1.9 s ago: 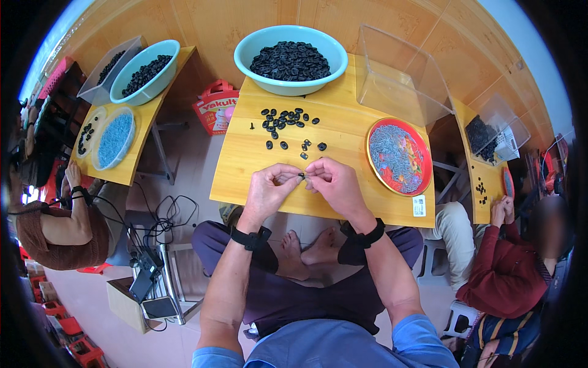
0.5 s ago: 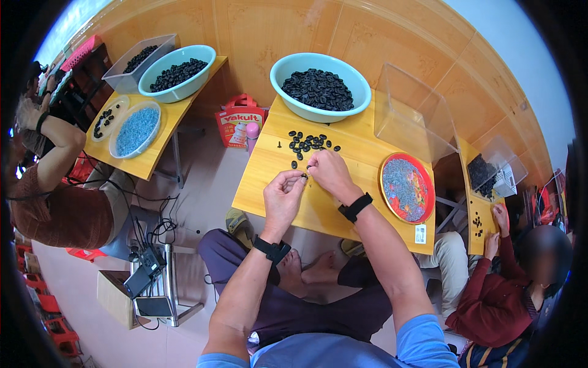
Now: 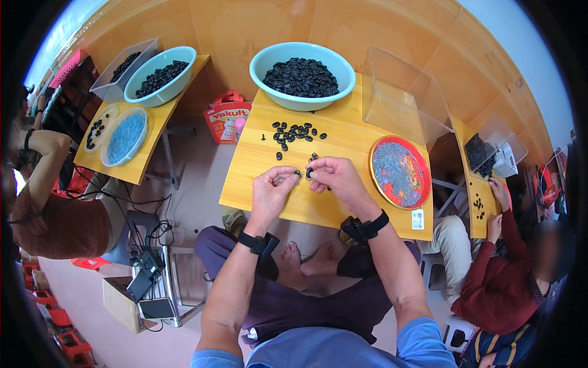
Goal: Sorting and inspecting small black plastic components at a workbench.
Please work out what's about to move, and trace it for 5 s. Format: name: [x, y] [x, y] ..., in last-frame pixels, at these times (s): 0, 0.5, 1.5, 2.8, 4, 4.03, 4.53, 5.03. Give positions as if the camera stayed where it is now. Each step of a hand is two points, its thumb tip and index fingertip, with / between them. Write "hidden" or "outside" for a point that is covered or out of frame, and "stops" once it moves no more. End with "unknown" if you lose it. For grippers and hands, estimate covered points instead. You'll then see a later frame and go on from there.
small black plastic insert: [298, 173] [297, 174] [300, 175] [299, 176] [305, 187] stops
black oval plastic shell: [310, 172] [304, 177] [311, 174] [304, 176] [308, 187] stops
left hand: [296, 176]/[295, 170] [294, 177]/[293, 171] [297, 179]/[297, 173] [297, 179]/[296, 176] [310, 194]/[307, 179] [311, 196]/[308, 180] [311, 200]/[305, 190] [309, 196]/[304, 189]
right hand: [313, 173]/[307, 169] [312, 180]/[307, 176] [315, 177]/[311, 169] [310, 178]/[306, 172] [312, 180]/[312, 175] [312, 181]/[312, 175] [313, 190]/[312, 181] [311, 188]/[314, 182]

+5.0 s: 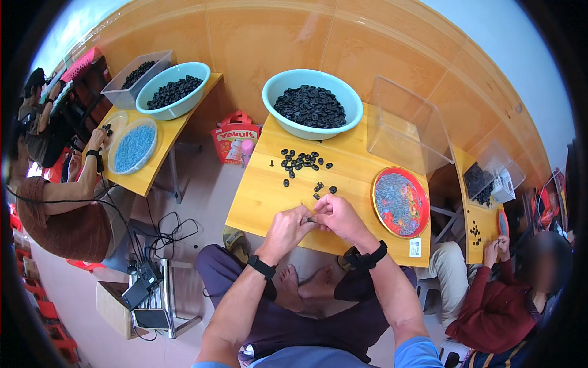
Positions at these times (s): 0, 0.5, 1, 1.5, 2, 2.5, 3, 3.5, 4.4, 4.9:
small black plastic insert: hidden hidden hidden [315, 189] [305, 210] [302, 193] [297, 182] [297, 188] [295, 210] [301, 216]
left hand: [312, 224]/[308, 217] [309, 212]/[304, 202] [287, 196]/[282, 190] [298, 201]/[295, 195] [302, 209]/[303, 207] [300, 197]/[301, 190] [297, 190]/[297, 182] [294, 189]/[294, 185] [293, 213]/[292, 209] [298, 219]/[297, 214]
right hand: [314, 217]/[317, 211] [343, 134]/[340, 131] [322, 183]/[320, 181] [319, 199]/[321, 194] [311, 213]/[312, 209] [360, 255]/[361, 253] [365, 317]/[365, 316] [346, 318]/[347, 317] [384, 218]/[387, 212] [403, 217]/[402, 211]

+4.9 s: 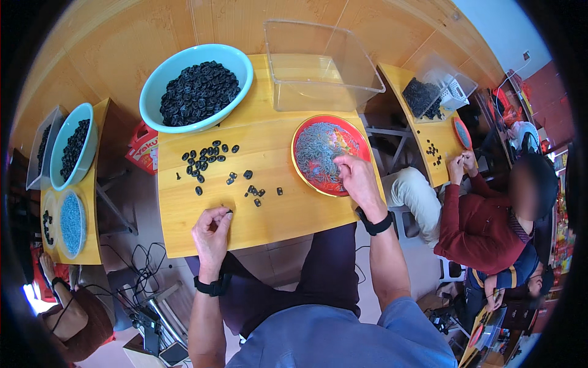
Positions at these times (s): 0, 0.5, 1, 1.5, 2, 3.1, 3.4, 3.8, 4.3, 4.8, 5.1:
small black plastic insert: [230, 212] [225, 210] [222, 210] [254, 207] [261, 211] [245, 206] [242, 203] [241, 201] [237, 201] [255, 209] [255, 206]
black oval plastic shell: [221, 158] [221, 158] [221, 158] [221, 158] [221, 158] [221, 158] [221, 158] [221, 159] [240, 174] [261, 211] [269, 207]
left hand: [229, 216]/[225, 212] [224, 214]/[221, 210] [221, 213]/[218, 210] [253, 212]/[250, 206] [258, 215]/[256, 210] [245, 209]/[243, 203] [241, 207]/[239, 200] [240, 206]/[238, 198] [236, 206]/[234, 199] [253, 213]/[251, 207] [253, 211]/[252, 206]
right hand: [341, 167]/[338, 160] [335, 167]/[334, 165] [330, 180]/[332, 181] [275, 208]/[273, 206] [269, 211]/[270, 206] [275, 198]/[273, 195] [257, 171]/[258, 167] [231, 160]/[231, 153] [247, 173]/[248, 167] [264, 213]/[262, 206] [273, 206]/[268, 199]

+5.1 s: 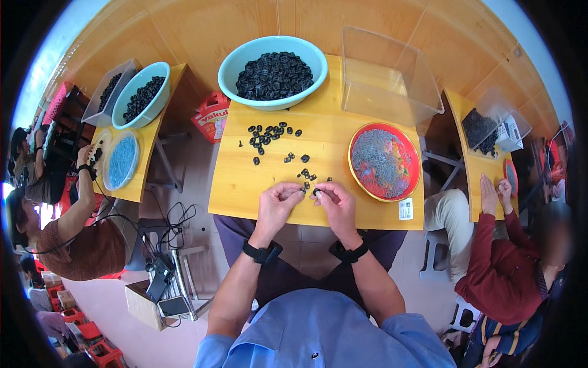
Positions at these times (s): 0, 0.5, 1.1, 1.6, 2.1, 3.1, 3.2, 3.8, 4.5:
small black plastic insert: [303, 190] [305, 192] [306, 191] [306, 191] [306, 191] [306, 202] [306, 202] [305, 206] [307, 209]
black oval plastic shell: [316, 191] [314, 190] [311, 192] [311, 191] [311, 191] [309, 203] [309, 203] [309, 207] [309, 210]
left hand: [301, 193]/[300, 189] [302, 195]/[302, 190] [302, 195]/[303, 190] [303, 193]/[303, 191] [304, 192]/[304, 191] [308, 209]/[309, 197] [308, 210]/[309, 198] [311, 212]/[307, 202] [313, 212]/[305, 206]
right hand: [319, 194]/[317, 186] [317, 193]/[315, 186] [317, 195]/[312, 188] [315, 196]/[311, 188] [315, 195]/[312, 190] [313, 199]/[313, 193] [313, 199]/[313, 193] [312, 203]/[314, 198] [313, 205]/[315, 202]

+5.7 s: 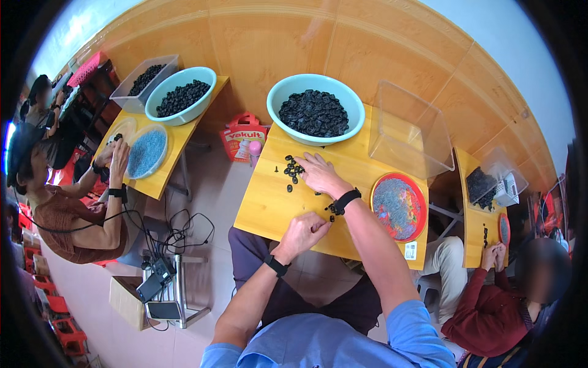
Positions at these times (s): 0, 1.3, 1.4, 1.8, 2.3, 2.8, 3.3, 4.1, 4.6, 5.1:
left hand: [328, 225]/[322, 227] [313, 211]/[315, 208] [313, 213]/[315, 210] [313, 214]/[313, 209] [314, 216]/[314, 212] [312, 215]/[313, 209] [314, 215]/[314, 211] [317, 218]/[318, 214] stops
right hand: [305, 176]/[298, 159] [322, 214]/[325, 212] [323, 217]/[326, 214] [354, 215]/[355, 213] [388, 219]/[387, 218] [390, 221]/[388, 220] [393, 218]/[393, 217] [326, 219]/[328, 213] [326, 220]/[328, 215] [326, 221]/[324, 219]

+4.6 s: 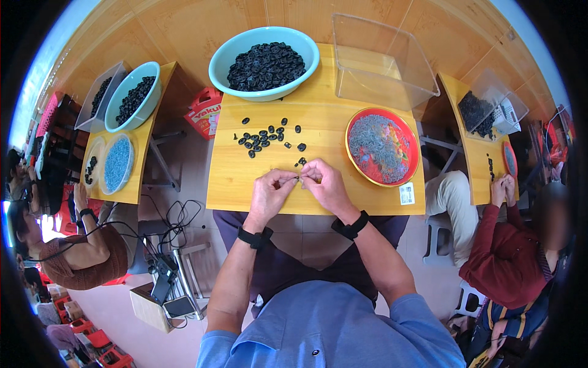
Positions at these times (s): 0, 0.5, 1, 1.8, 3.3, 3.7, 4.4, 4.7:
small black plastic insert: [298, 178] [294, 177] [299, 178] [283, 164] [284, 165] stops
black oval plastic shell: [301, 147] [301, 147] [301, 147] [302, 147] [288, 166] stops
left hand: [294, 181]/[293, 176] [292, 179]/[292, 176] [295, 180]/[294, 175] [281, 169]/[280, 162] stops
right hand: [303, 178]/[304, 172] [302, 180]/[301, 178] [303, 179]/[302, 179] [312, 140]/[310, 139] [296, 164]/[291, 159] [299, 162]/[294, 158] [296, 164]/[293, 160] [296, 165]/[293, 163]

